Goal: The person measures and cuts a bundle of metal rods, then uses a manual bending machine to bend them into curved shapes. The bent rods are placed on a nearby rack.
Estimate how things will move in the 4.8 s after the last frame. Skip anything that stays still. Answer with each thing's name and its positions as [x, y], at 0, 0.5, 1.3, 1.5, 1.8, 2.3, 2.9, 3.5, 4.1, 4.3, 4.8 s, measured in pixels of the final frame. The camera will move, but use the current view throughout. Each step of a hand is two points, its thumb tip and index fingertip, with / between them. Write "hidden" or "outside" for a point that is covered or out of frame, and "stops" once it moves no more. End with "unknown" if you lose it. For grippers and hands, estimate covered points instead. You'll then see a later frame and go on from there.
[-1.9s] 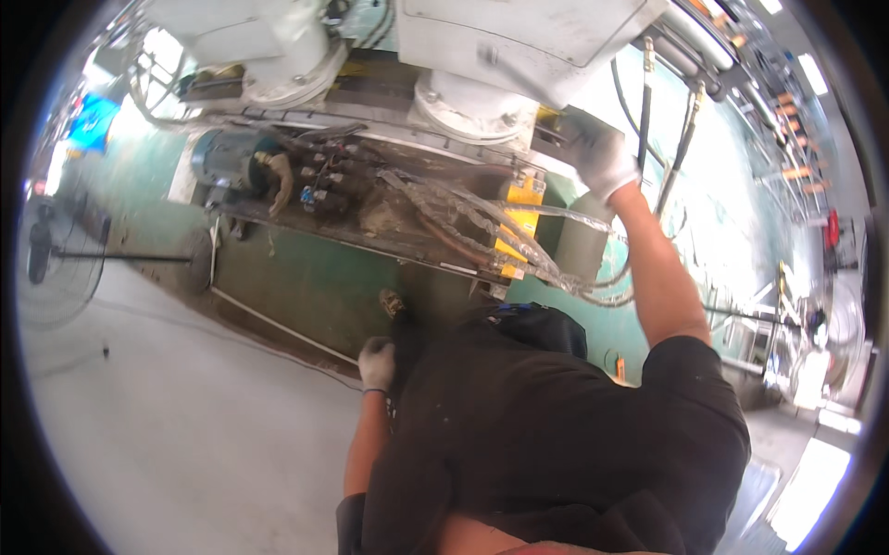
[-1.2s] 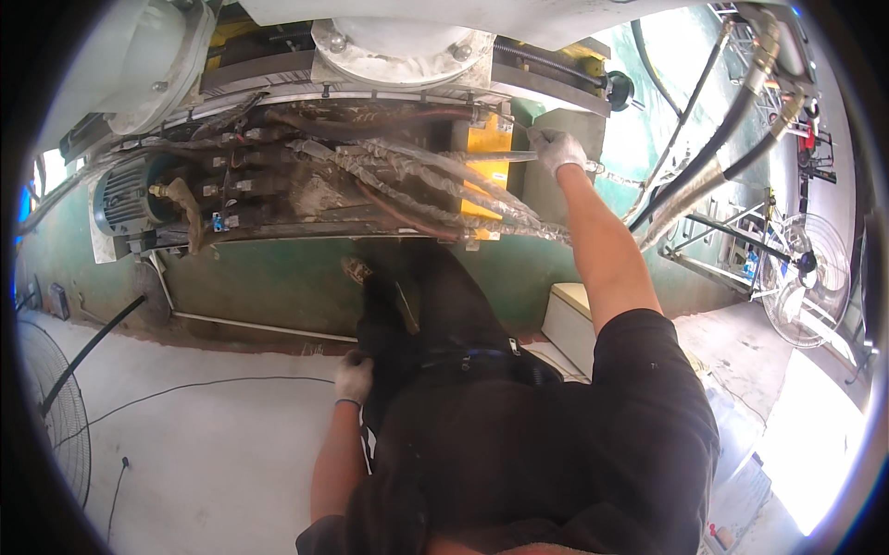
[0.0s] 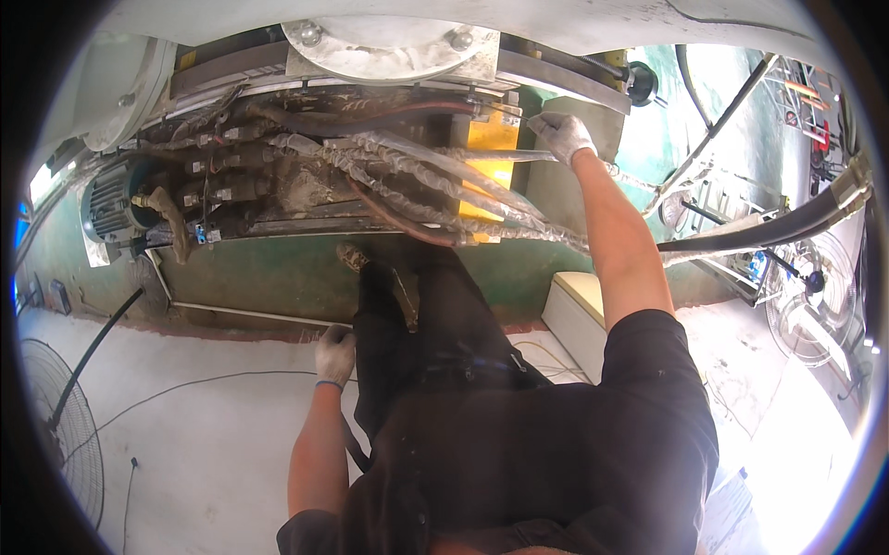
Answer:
metal socket wrench: [517, 115] [523, 112] [521, 116] [519, 106] [503, 94] [524, 106] [545, 120] [534, 113] [535, 106] [494, 91] [372, 105]
right hand: [532, 122]/[537, 121] [535, 120]/[538, 120] [532, 122]/[538, 123] [535, 117]/[539, 115] [510, 95]/[514, 95] [398, 146]/[396, 139] [577, 117]/[569, 121] [563, 116]/[558, 119] [566, 104]/[560, 105] [517, 82]/[517, 89] [405, 84]/[402, 95]

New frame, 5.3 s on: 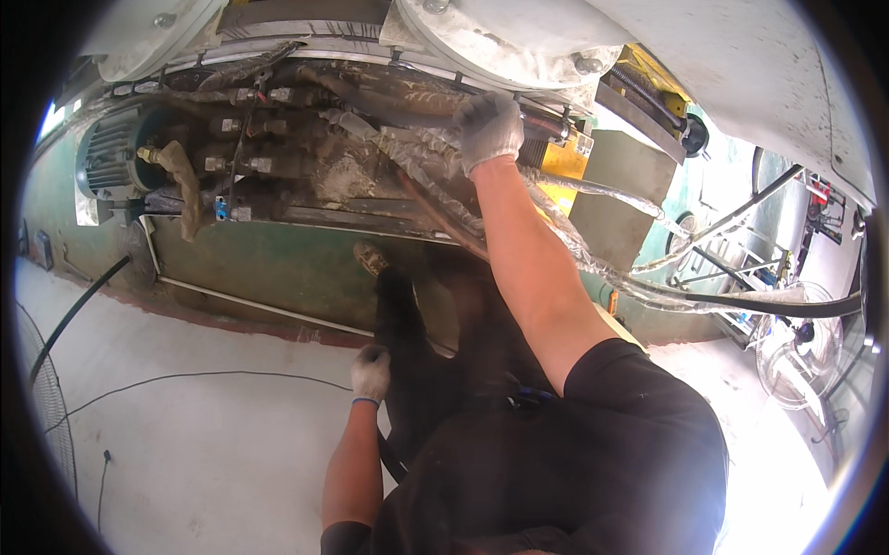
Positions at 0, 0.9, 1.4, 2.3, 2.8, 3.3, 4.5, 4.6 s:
metal socket wrench: [447, 79] [446, 76] [443, 76] [270, 67] [275, 64] [399, 83] [441, 82] [441, 82]
right hand: [498, 94]/[489, 95] [496, 84]/[487, 86] [497, 80]/[488, 83] [296, 75]/[295, 72] [304, 96]/[306, 95] [411, 45]/[412, 78] [494, 94]/[483, 100] [494, 94]/[483, 99]

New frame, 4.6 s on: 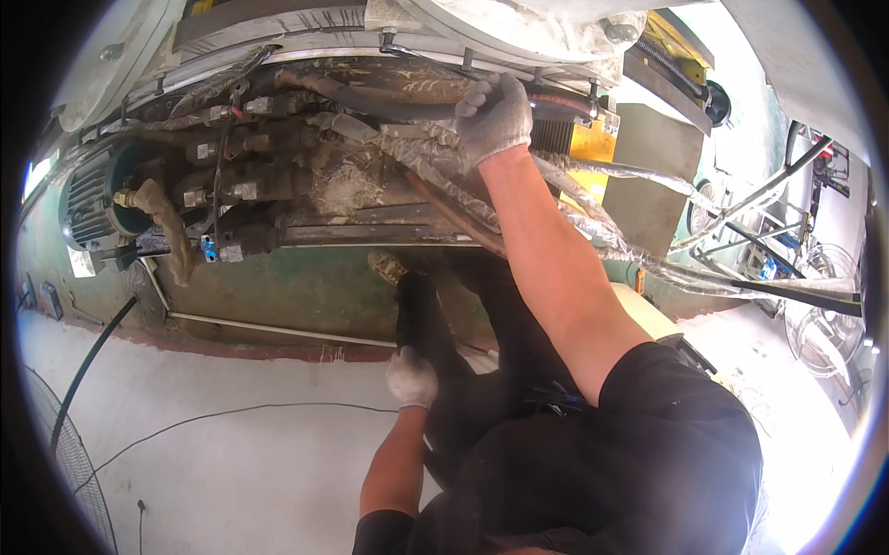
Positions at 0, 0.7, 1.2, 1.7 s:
metal socket wrench: [442, 67] [437, 67] [438, 67] [402, 31]
right hand: [505, 73]/[494, 81] [490, 75]/[485, 81] [496, 74]/[489, 81] [377, 46]/[393, 53]

